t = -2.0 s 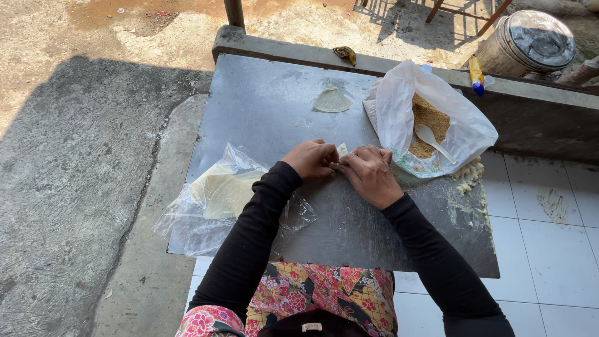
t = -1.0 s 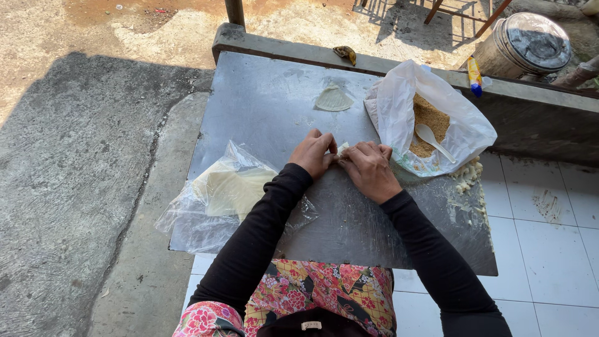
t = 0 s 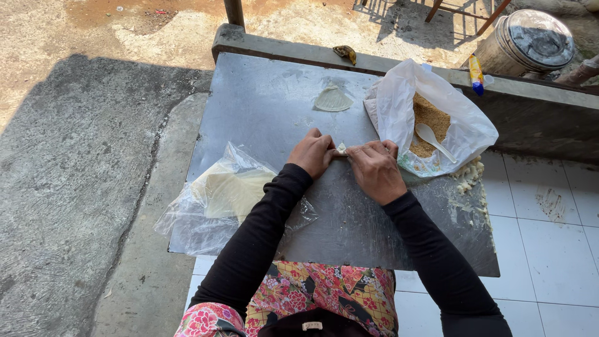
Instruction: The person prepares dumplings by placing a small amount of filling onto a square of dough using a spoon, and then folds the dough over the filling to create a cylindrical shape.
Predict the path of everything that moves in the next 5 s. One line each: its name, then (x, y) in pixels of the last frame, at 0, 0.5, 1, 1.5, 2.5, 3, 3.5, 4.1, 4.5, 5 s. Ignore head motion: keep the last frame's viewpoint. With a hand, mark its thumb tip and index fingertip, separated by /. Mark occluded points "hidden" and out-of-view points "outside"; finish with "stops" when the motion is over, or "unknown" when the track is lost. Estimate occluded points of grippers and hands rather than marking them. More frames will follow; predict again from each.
small dough wrapper: (341, 151) (339, 140) (342, 144) (364, 202) hidden hidden hidden hidden hidden hidden
small dough wrapper: (332, 99) (332, 99) (332, 99) (332, 99) (332, 99) (331, 97) (329, 98) (336, 159) (343, 163) (344, 165)
left hand: (336, 151)/(330, 147) (333, 145)/(333, 136) (337, 144)/(333, 140) (329, 129)/(328, 127) (308, 115)/(309, 108) (308, 115)/(308, 107) (310, 118)/(309, 109) (332, 137)/(323, 136) (335, 159)/(326, 143) (333, 162)/(329, 146)
right hand: (351, 157)/(349, 148) (358, 150)/(344, 133) (346, 149)/(347, 138) (372, 211)/(372, 200) (345, 187)/(338, 173) (331, 117)/(328, 107) (337, 106)/(335, 97) (344, 174)/(345, 160) (429, 142)/(433, 134) (436, 151)/(445, 146)

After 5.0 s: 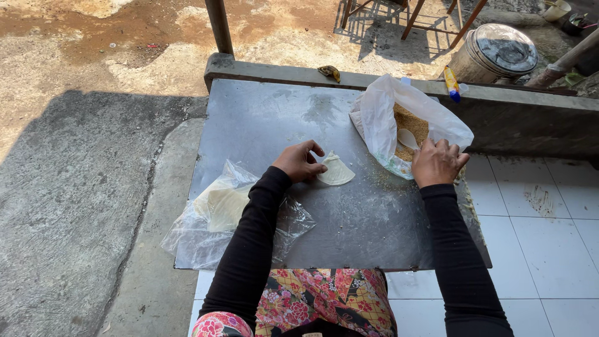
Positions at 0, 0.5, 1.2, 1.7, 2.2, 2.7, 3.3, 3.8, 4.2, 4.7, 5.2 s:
white plastic spoon: (411, 142) (417, 128) (415, 130) (362, 157) (346, 163) (370, 137) (394, 153) (412, 165) stops
left hand: (325, 169)/(320, 155) (324, 169)/(320, 157) (322, 168)/(318, 157) (318, 161)/(318, 159) (317, 160)/(317, 158) (322, 167)/(318, 158) (318, 169)/(316, 158) (317, 173)/(320, 163) (325, 173)/(326, 163) (326, 174)/(327, 164) (331, 184)/(329, 169)
right hand: (421, 152)/(428, 148) (428, 135)/(433, 135) (423, 136)/(426, 139) (376, 158)/(378, 155) (361, 163)/(357, 158) (384, 145)/(388, 143) (400, 145)/(405, 140) (352, 172)/(351, 168) (345, 171)/(346, 166) (340, 174)/(339, 165) (342, 177)/(338, 167)

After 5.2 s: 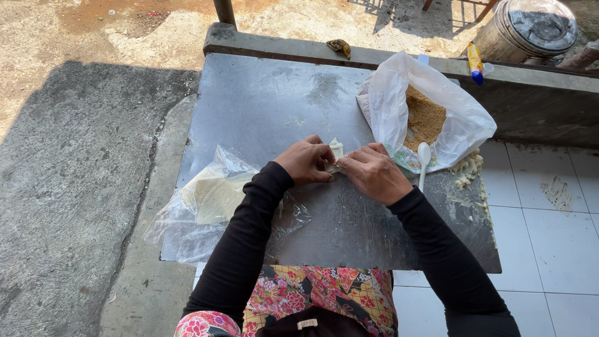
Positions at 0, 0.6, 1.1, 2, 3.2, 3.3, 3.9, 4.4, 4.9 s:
small dough wrapper: (335, 156) (337, 158) (334, 159) (335, 157) (335, 152) (332, 152) (334, 144) (336, 147) (342, 143)
left hand: (331, 178)/(330, 161) (331, 169)/(331, 163) (327, 162)/(326, 154) (329, 162)/(323, 157) (329, 147)/(324, 145) (328, 145)/(324, 142) (326, 146)/(322, 141) (329, 146)/(323, 144) (329, 137)/(325, 141)
right hand: (343, 172)/(339, 161) (342, 169)/(340, 161) (339, 165)/(339, 156) (336, 165)/(338, 160) (347, 161)/(339, 150) (349, 160)/(339, 148) (349, 151)/(337, 131) (342, 153)/(339, 139) (345, 147)/(345, 133)

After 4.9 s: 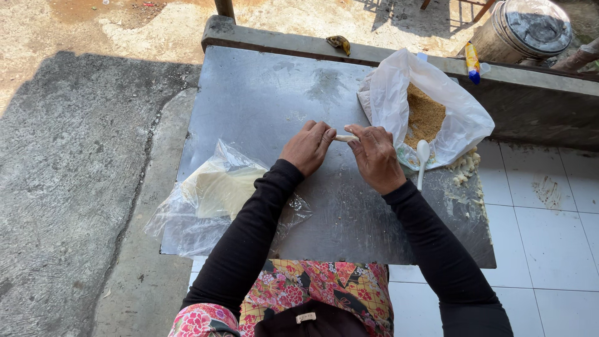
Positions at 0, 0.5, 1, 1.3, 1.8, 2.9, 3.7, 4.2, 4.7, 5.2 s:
small dough wrapper: (344, 138) (330, 309) hidden hidden hidden hidden hidden hidden hidden hidden
clear plastic bag: (220, 201) (220, 201) (249, 199) (252, 202) (254, 199) (281, 193) (287, 174) (288, 164) (282, 146) (305, 138)
stack of dough wrappers: (226, 191) (226, 191) (226, 191) (247, 196) (249, 198) (283, 194) (278, 160) (281, 152) (260, 128) (261, 138)
left hand: (332, 132)/(327, 136) (323, 135)/(331, 134) (219, 185)/(208, 178) (222, 193)/(202, 179) (216, 190)/(206, 182) (274, 154)/(261, 157) (257, 117)/(261, 122) (258, 121)/(264, 128) (220, 109)/(230, 101) (233, 111)/(220, 106)
right hand: (348, 142)/(348, 127) (340, 309)/(335, 298) (327, 246)/(327, 245) (307, 302)/(299, 294) (366, 278)/(360, 268) (323, 214)/(316, 183) (324, 175)/(315, 163) (325, 166)/(323, 151) (332, 200)/(313, 168) (368, 141)/(376, 113)

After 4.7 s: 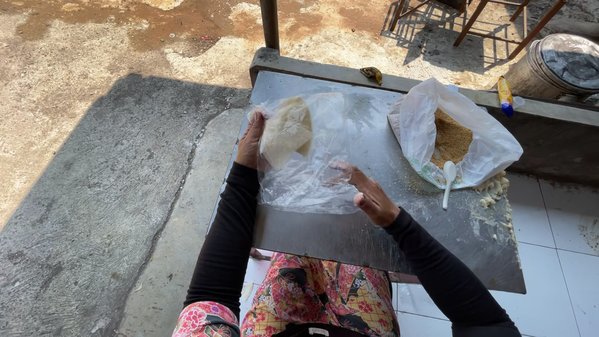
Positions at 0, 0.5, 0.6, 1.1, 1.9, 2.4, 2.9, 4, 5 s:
clear plastic bag: (307, 154) (328, 149) (331, 147) (325, 145) (324, 145) (325, 145) (326, 171) (339, 177) (346, 182)
stack of dough wrappers: (288, 130) (288, 140) (287, 142) (287, 142) (287, 142) (287, 142) (291, 155) (312, 169) (321, 173)
left hand: (256, 117)/(265, 111) (266, 120)/(256, 116) (266, 120)/(249, 111) (348, 178)/(336, 175) (329, 158)/(322, 161) (340, 178)/(337, 167) (345, 203)/(346, 183) (305, 131)/(305, 138) (311, 147)/(323, 148)
right hand: (348, 200)/(333, 171) (387, 149)/(395, 125) (393, 149)/(401, 123) (354, 171)/(372, 136) (364, 170)/(366, 166) (357, 178)/(351, 164) (352, 183)/(340, 164) (347, 182)/(338, 167) (331, 186)/(348, 154)

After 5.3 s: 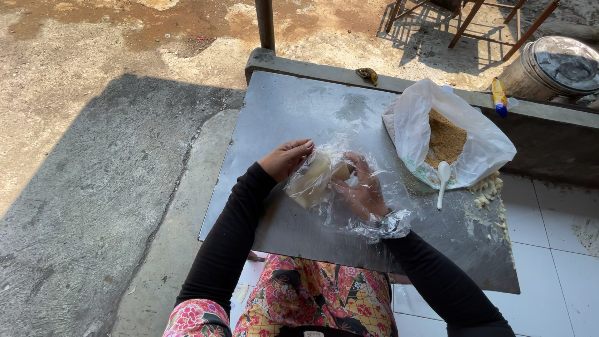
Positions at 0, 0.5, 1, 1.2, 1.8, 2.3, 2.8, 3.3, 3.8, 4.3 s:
clear plastic bag: (342, 183) (342, 180) (327, 176) (302, 179) (306, 192) (291, 213) (299, 218) stops
stack of dough wrappers: (319, 175) (324, 174) (341, 167) (332, 198) (393, 212) (363, 189) (350, 158) (341, 134) (341, 134) (350, 122)
left hand: (308, 143)/(316, 148) (306, 134)/(312, 142) (293, 171)/(294, 161) (265, 173)/(263, 160) (270, 167)/(247, 126) (317, 205)/(318, 197) (343, 136)/(349, 143) (327, 123)/(335, 126) (332, 127)/(337, 131) (350, 140)/(346, 135)
right hand: (332, 182)/(346, 153) (336, 177)/(342, 163) (347, 172)/(353, 156) (343, 202)/(336, 183) (401, 211)/(389, 195) (375, 186)/(364, 164) (353, 152)/(354, 136) (363, 138)/(368, 129) (341, 154)/(353, 134) (372, 130)/(359, 130)

